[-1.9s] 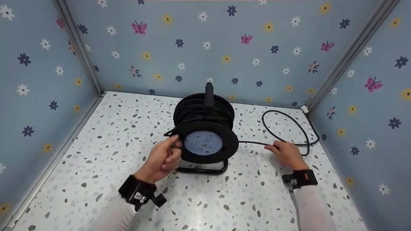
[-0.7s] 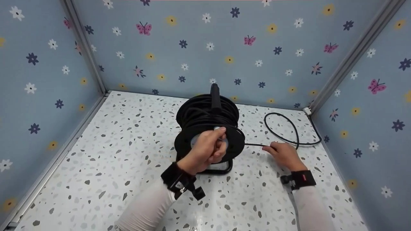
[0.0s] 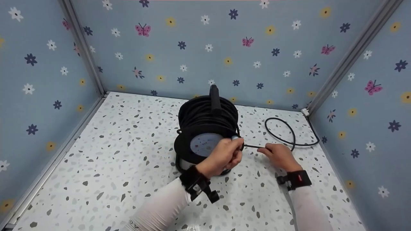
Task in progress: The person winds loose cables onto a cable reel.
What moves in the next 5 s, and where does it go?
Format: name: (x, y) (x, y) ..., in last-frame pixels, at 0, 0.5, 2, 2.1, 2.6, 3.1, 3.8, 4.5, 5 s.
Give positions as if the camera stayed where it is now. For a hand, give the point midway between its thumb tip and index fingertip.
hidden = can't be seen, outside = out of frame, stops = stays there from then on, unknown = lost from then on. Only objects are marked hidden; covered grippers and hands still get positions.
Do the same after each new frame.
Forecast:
black cable with white plug: (289, 141) (288, 141) (295, 116) (296, 116) (296, 109) (296, 114) (295, 124) (293, 138) (290, 140)
left hand: (236, 143) (240, 151) (221, 166) (218, 167) (205, 166) (198, 165) (185, 158) (180, 149) (181, 144)
right hand: (259, 149) (264, 147) (301, 113) (301, 114) (300, 107) (304, 115) (300, 126) (286, 139) (281, 142)

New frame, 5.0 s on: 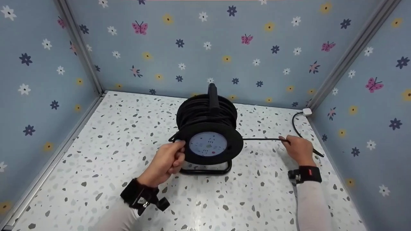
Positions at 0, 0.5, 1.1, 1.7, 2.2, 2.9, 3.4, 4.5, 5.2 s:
black cable with white plug: (290, 139) (289, 140) (293, 144) (285, 142) (284, 141) (274, 142) (269, 135) (272, 142) (262, 147)
left hand: (180, 144) (187, 137) (201, 133) (228, 136) (239, 149) (233, 160) (225, 164) (204, 166) (187, 160)
right hand: (280, 140) (272, 141) (258, 144) (253, 146) (252, 146) (254, 146) (278, 133) (282, 138) (265, 147)

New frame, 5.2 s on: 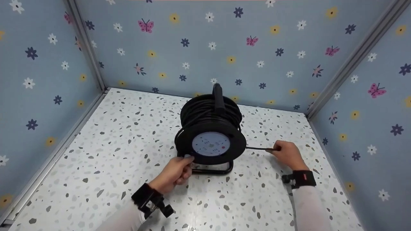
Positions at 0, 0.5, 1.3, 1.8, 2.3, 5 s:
black cable with white plug: (263, 149) (255, 151) (247, 154) (209, 114) stops
left hand: (190, 159) (183, 150) (195, 136) (211, 133) (220, 134) (236, 159)
right hand: (267, 149) (253, 151) (239, 154) (229, 153) (227, 151) unknown

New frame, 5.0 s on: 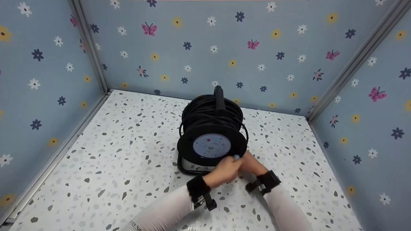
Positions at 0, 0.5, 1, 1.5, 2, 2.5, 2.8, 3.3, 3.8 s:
black cable with white plug: (211, 116) (200, 118) (203, 116) (205, 114) (207, 113) (209, 113) stops
left hand: (236, 160) (225, 166) (214, 168) (201, 167) (190, 163) (187, 157) (186, 156) (186, 154) (175, 149)

